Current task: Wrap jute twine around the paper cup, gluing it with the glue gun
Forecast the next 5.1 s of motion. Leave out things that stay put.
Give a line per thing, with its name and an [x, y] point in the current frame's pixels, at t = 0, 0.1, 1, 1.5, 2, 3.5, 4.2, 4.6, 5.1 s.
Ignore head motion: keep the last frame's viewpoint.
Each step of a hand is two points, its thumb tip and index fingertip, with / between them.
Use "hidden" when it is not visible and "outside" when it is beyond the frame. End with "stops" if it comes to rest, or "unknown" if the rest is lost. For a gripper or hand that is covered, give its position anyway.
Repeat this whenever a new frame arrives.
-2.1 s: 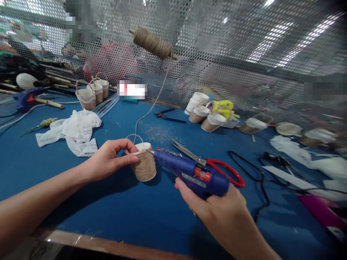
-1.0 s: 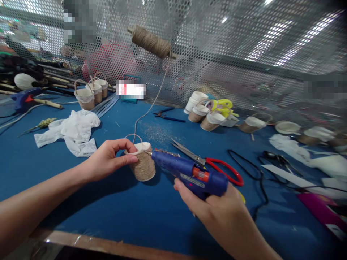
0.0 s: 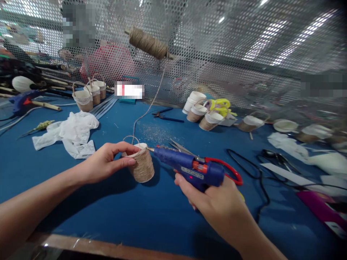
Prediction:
twine-wrapped paper cup: [142, 165] [142, 164] [142, 165] [142, 164] [142, 164] [142, 164] [141, 164] [138, 182] [136, 186]
blue hot glue gun: [191, 169] [191, 168] [191, 173] [191, 173] [191, 174] [192, 143] [174, 133] [184, 139] [184, 139]
left hand: [136, 159]/[141, 156] [135, 159]/[142, 155] [135, 160]/[137, 163] [135, 159]/[137, 163] [135, 159]/[137, 163] [137, 160]/[135, 165] [136, 160]/[137, 161] [138, 173]/[138, 176] [138, 174]/[138, 176]
right hand: [179, 174]/[176, 179] [179, 172]/[175, 176] [178, 178]/[178, 186] [178, 178]/[176, 181] [176, 178]/[176, 185] [180, 149]/[184, 158] [170, 130]/[167, 128] [144, 142]/[150, 157] [160, 169]/[162, 176]

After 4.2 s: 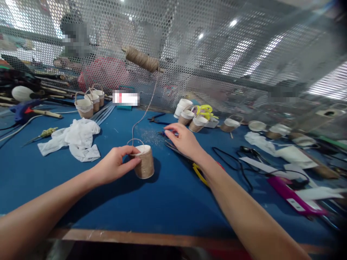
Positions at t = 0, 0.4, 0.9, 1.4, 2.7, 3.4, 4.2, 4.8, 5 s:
twine-wrapped paper cup: [144, 162] [143, 176] [142, 179] [144, 184] [144, 167] [145, 169] [147, 171] [145, 168] [144, 168]
blue hot glue gun: [169, 135] [178, 139] stops
jute twine strand: [134, 128] [134, 129] [139, 134] [141, 135] [142, 132] [144, 133] [144, 131] [145, 130] [133, 128]
left hand: [139, 159]/[140, 160] [143, 168]/[142, 171] [143, 169]/[142, 172] [144, 173]/[142, 174] [155, 169]/[149, 159] [155, 171]/[150, 158] [151, 169]/[150, 168] [143, 161]/[144, 163] [144, 161]/[142, 162]
right hand: [166, 132]/[163, 131] [147, 142]/[151, 155] [160, 164]/[162, 170] [161, 169]/[156, 166] [161, 160]/[159, 159] [160, 162]/[158, 165] [157, 163]/[154, 169] [164, 148]/[156, 138] [155, 133]/[147, 129]

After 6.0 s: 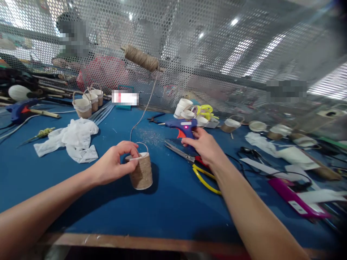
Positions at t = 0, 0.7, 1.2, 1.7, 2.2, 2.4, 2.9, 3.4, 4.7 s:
blue hot glue gun: [184, 127] [186, 163] [185, 167] [186, 167] [187, 167] [187, 167] [188, 167] [188, 168] [186, 162]
right hand: [180, 137]/[179, 135] [173, 171]/[178, 180] [171, 174]/[171, 175] [172, 173]/[173, 175] [173, 173]/[175, 176] [173, 173]/[180, 184] [173, 173]/[183, 186] [174, 174]/[175, 174] [175, 171]/[181, 179]

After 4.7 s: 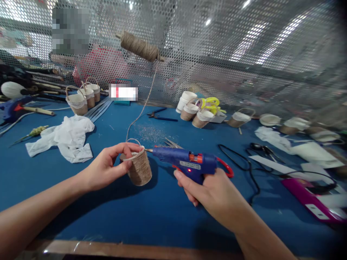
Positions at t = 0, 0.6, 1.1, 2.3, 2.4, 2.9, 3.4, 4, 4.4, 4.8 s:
twine-wrapped paper cup: [139, 168] [139, 167] [138, 168] [139, 168] [139, 167] [139, 167] [138, 168] [135, 190] [135, 192] [133, 198]
blue hot glue gun: [187, 161] [188, 164] [189, 167] [190, 164] [191, 162] [194, 151] [188, 126] [185, 137] stops
jute twine strand: [130, 128] [130, 128] [130, 128] [130, 128] [130, 128] [130, 128] [130, 128] [130, 129] [144, 132] [141, 132]
left hand: [134, 160]/[128, 164] [135, 160]/[129, 166] [136, 161]/[130, 166] [135, 162]/[129, 167] [135, 162]/[129, 166] [134, 162]/[128, 166] [132, 163]/[129, 163] [134, 175]/[129, 176] [135, 172]/[129, 174] [132, 173]/[128, 176]
right hand: [174, 172]/[181, 181] [174, 173]/[179, 179] [174, 175]/[177, 182] [176, 172]/[189, 191] [175, 172]/[189, 190] [178, 159]/[183, 172] [181, 130]/[181, 129] [144, 148]/[141, 161] [155, 165]/[160, 174] [156, 172]/[159, 175]

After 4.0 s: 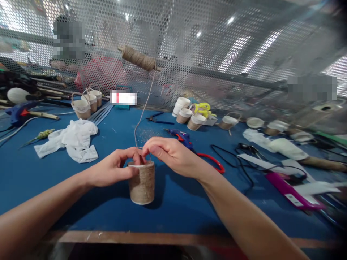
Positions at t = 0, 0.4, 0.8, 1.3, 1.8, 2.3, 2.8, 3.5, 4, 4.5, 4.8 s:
twine-wrapped paper cup: [142, 183] [142, 185] [141, 188] [140, 191] [143, 168] [142, 166] [142, 166] [145, 177] [143, 174] [140, 172] [140, 170]
blue hot glue gun: [182, 138] [182, 138] [182, 138] [182, 138] [182, 138] [182, 138] [182, 138] [182, 138] [182, 138] [179, 135] [193, 123]
jute twine strand: [136, 131] [147, 133] [144, 134] [145, 134] [147, 131] [143, 131] [151, 130] [152, 131] [146, 124] stops
left hand: [140, 171]/[135, 172] [141, 167]/[136, 170] [139, 167]/[136, 171] [139, 170]/[134, 172] [146, 161]/[145, 148] [151, 167]/[148, 161] [150, 168]/[149, 162] [148, 175]/[147, 172] [143, 167]/[142, 168] [140, 161]/[137, 162] [138, 157]/[136, 160]
right hand: [148, 146]/[145, 158] [157, 161]/[162, 169] [159, 167]/[161, 171] [157, 172]/[155, 175] [159, 163]/[158, 166] [158, 162]/[154, 161] [158, 162]/[156, 164] [153, 172]/[151, 178] [160, 155]/[153, 139] [179, 135]/[181, 132] [186, 133]/[186, 134]

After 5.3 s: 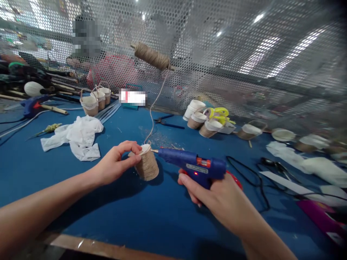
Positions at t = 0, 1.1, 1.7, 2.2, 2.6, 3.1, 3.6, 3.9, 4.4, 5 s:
blue hot glue gun: [194, 165] [187, 176] [191, 169] [190, 172] [192, 166] [193, 163] [193, 164] [193, 163] [193, 164] [193, 166]
right hand: [179, 173]/[183, 181] [173, 181]/[178, 190] [176, 177]/[179, 184] [174, 178]/[178, 187] [179, 174]/[182, 182] [180, 170]/[185, 180] [180, 171]/[185, 181] [179, 170]/[185, 181] [178, 171]/[182, 180] [179, 173]/[183, 181]

